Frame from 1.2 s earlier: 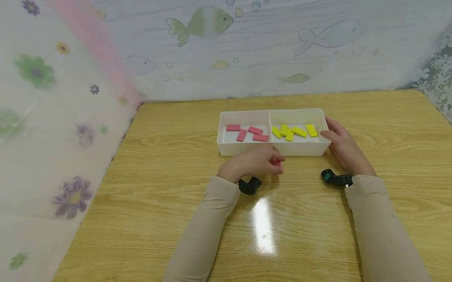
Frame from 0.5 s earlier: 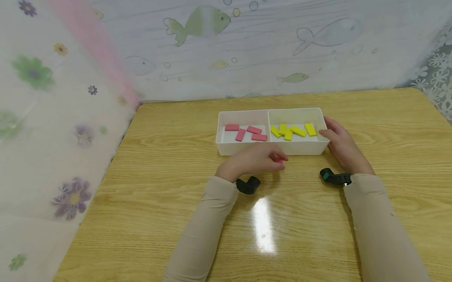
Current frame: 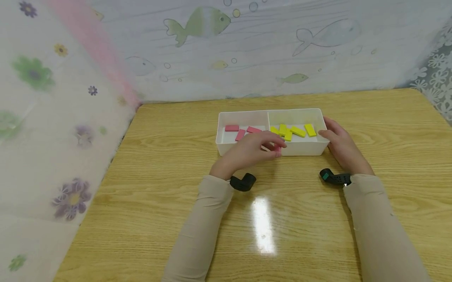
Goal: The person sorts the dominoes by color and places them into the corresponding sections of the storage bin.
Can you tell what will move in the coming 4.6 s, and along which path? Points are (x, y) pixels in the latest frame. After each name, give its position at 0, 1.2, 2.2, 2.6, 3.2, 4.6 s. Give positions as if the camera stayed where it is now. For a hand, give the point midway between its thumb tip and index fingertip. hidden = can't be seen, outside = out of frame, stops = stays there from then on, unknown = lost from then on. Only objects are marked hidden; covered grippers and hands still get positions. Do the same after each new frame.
pink domino: (278, 149) (251, 129) (248, 138) hidden hidden hidden
left hand: (281, 152) (253, 128) (244, 138) (246, 139) stops

